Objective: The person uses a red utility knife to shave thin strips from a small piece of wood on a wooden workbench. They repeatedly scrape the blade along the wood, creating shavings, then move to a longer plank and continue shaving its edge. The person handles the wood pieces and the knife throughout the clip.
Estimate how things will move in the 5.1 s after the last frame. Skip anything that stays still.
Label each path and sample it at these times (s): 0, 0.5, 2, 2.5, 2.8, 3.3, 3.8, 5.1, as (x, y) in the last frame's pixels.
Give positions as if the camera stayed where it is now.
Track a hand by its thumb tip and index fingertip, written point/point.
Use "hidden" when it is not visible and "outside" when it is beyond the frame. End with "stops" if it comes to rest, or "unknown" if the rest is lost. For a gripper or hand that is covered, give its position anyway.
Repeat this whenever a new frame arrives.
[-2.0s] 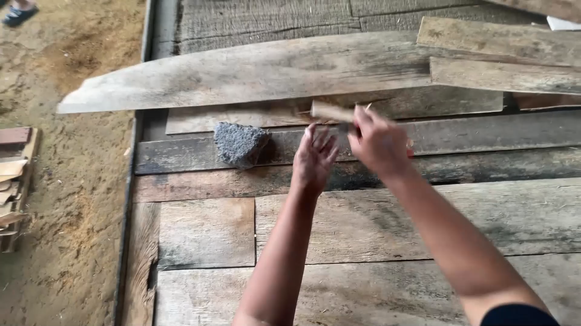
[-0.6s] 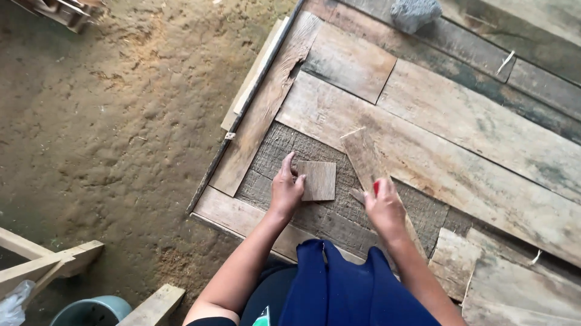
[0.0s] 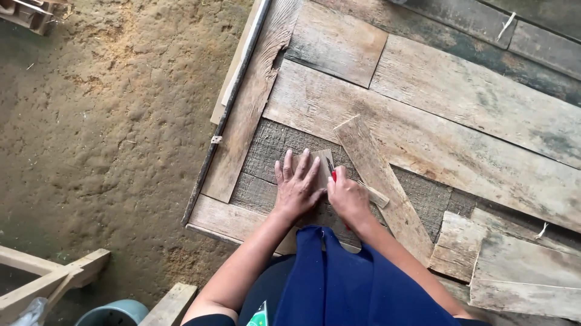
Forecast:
red utility knife: (334, 176) (330, 171) (338, 190) (341, 202) (337, 198) (331, 187) (324, 178) (321, 170)
right hand: (327, 179)/(333, 177) (326, 176)/(331, 174) (329, 171)/(334, 168) (334, 190)/(337, 189) (337, 208)/(341, 207) (323, 187)/(328, 184) (320, 182)/(324, 179) (318, 172)/(323, 169)

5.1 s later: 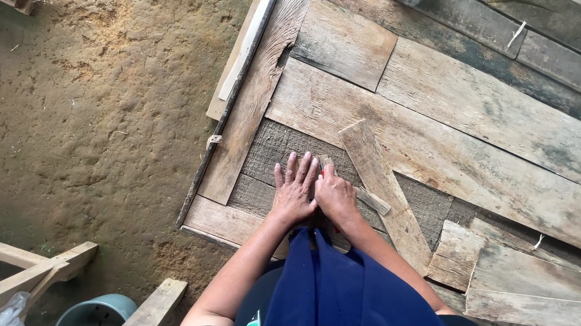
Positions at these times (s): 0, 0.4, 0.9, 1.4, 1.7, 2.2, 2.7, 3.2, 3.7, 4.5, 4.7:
red utility knife: (323, 175) (329, 195) (331, 202) (330, 206) (344, 207) (337, 205) (346, 212) (356, 180) (339, 126) (316, 177) (335, 168)
small square wood piece: (311, 174) (310, 173) (309, 176) (312, 183) (313, 183) (306, 197) stops
wider flat wood strip: hidden hidden hidden (330, 182) (330, 182) (326, 182) (325, 184) (325, 167) (305, 130) (282, 149) (297, 155)
left hand: (318, 195)/(316, 162) (319, 195)/(316, 162) (319, 192)/(316, 162) (322, 198)/(316, 162) (316, 201)/(318, 164) (326, 174)/(321, 156) (316, 168)/(316, 160) (312, 171)/(310, 166) (290, 134)/(293, 127) (282, 156)/(277, 146) (295, 158)/(296, 157)
right hand: (321, 178)/(325, 174) (322, 177)/(326, 174) (322, 182)/(328, 180) (331, 213)/(334, 212) (343, 211)/(343, 209) (338, 211)/(339, 207) (347, 220)/(349, 215) (339, 165)/(346, 159) (318, 123)/(323, 115) (309, 181)/(311, 170) (318, 166)/(324, 155)

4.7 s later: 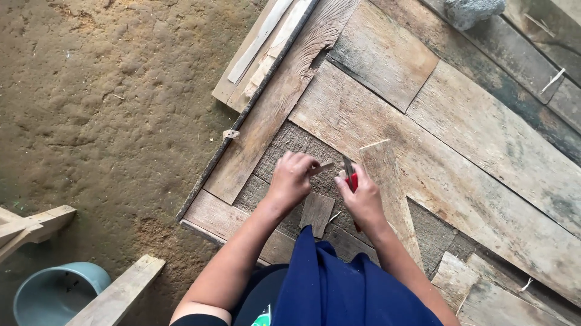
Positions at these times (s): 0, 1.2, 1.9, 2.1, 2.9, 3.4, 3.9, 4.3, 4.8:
red utility knife: (353, 186) hidden (328, 176) (330, 179) (343, 183) (351, 186) (361, 136) (322, 67) (318, 68)
left hand: (315, 170)/(317, 168) (317, 186)/(310, 156) (323, 189)/(309, 157) (325, 189)/(308, 157) (326, 189)/(319, 158) (316, 175)/(315, 175) (312, 112)/(315, 93) (309, 79)/(310, 67) (305, 84)/(311, 68)
right hand: (336, 181)/(343, 170) (322, 169)/(322, 161) (332, 184)/(331, 181) (337, 189)/(335, 187) (352, 211)/(350, 205) (342, 186)/(347, 168) (347, 141)/(354, 140) (322, 75)/(326, 71) (321, 76)/(322, 70)

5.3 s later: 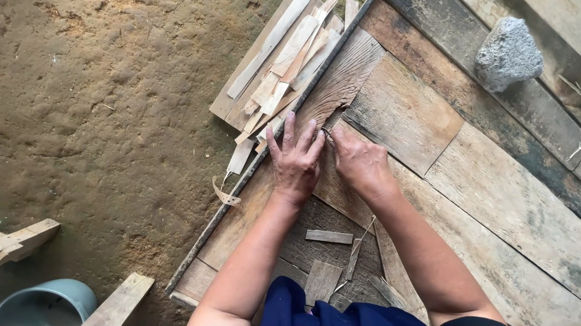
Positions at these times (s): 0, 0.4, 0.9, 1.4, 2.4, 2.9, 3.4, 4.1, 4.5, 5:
red utility knife: (330, 136) (329, 135) (328, 135) (328, 135) (331, 137) (330, 137) (337, 138) (327, 134) (389, 187) (331, 133)
right hand: (337, 140)/(335, 137) (341, 143)/(338, 143) (338, 142)/(336, 141) (339, 149)/(332, 143) (346, 147)/(337, 142) (343, 147)/(338, 144) (347, 149)/(341, 142) (345, 149)/(339, 145) stops

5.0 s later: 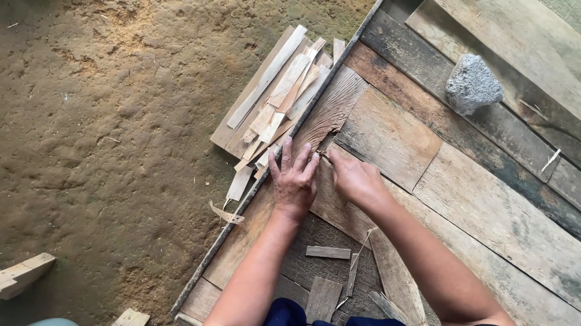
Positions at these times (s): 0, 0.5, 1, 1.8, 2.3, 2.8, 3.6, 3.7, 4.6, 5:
red utility knife: (325, 155) (326, 159) (344, 146) (379, 153) (378, 157) (356, 138) (333, 175) (332, 172) (314, 179) (317, 180)
left hand: (311, 170)/(317, 157) (310, 170)/(316, 156) (314, 169)/(317, 146) (323, 165)/(333, 136) (324, 165)/(334, 135) (321, 165)/(330, 138) (321, 135)/(336, 119) stops
right hand: (337, 172)/(335, 167) (334, 170)/(331, 168) (335, 150)/(341, 149) (355, 137)/(350, 135) (357, 141)/(350, 140) (354, 146)/(355, 142) (336, 146)/(340, 149) (333, 145)/(336, 148) (321, 152)/(329, 153) (320, 148)/(324, 152)

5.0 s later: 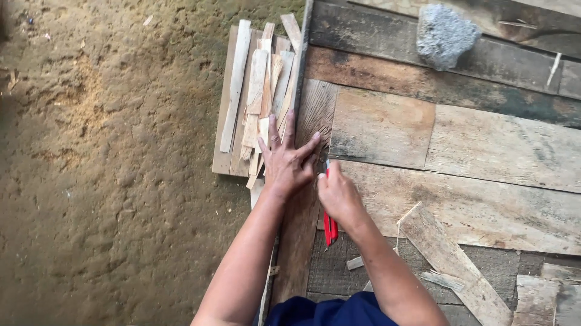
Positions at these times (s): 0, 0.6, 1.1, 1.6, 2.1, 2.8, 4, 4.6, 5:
red utility knife: (330, 208) (327, 197) (327, 195) (348, 191) (374, 160) (374, 152) (377, 159) (380, 171) (382, 185)
left hand: (314, 159)/(320, 139) (314, 158)/(319, 138) (314, 158)/(320, 138) (313, 159)/(319, 139) (312, 162)/(326, 138) (315, 159)/(325, 138) (315, 158)/(325, 139) (317, 157)/(326, 139) (315, 165)/(331, 149)
right hand: (319, 178)/(324, 176) (321, 168)/(327, 167) (318, 167)/(324, 165) (335, 173)/(340, 166) (352, 156)/(345, 149) (354, 152)/(348, 150) (345, 153)/(344, 153) (351, 164)/(345, 160) (356, 180)/(355, 176)

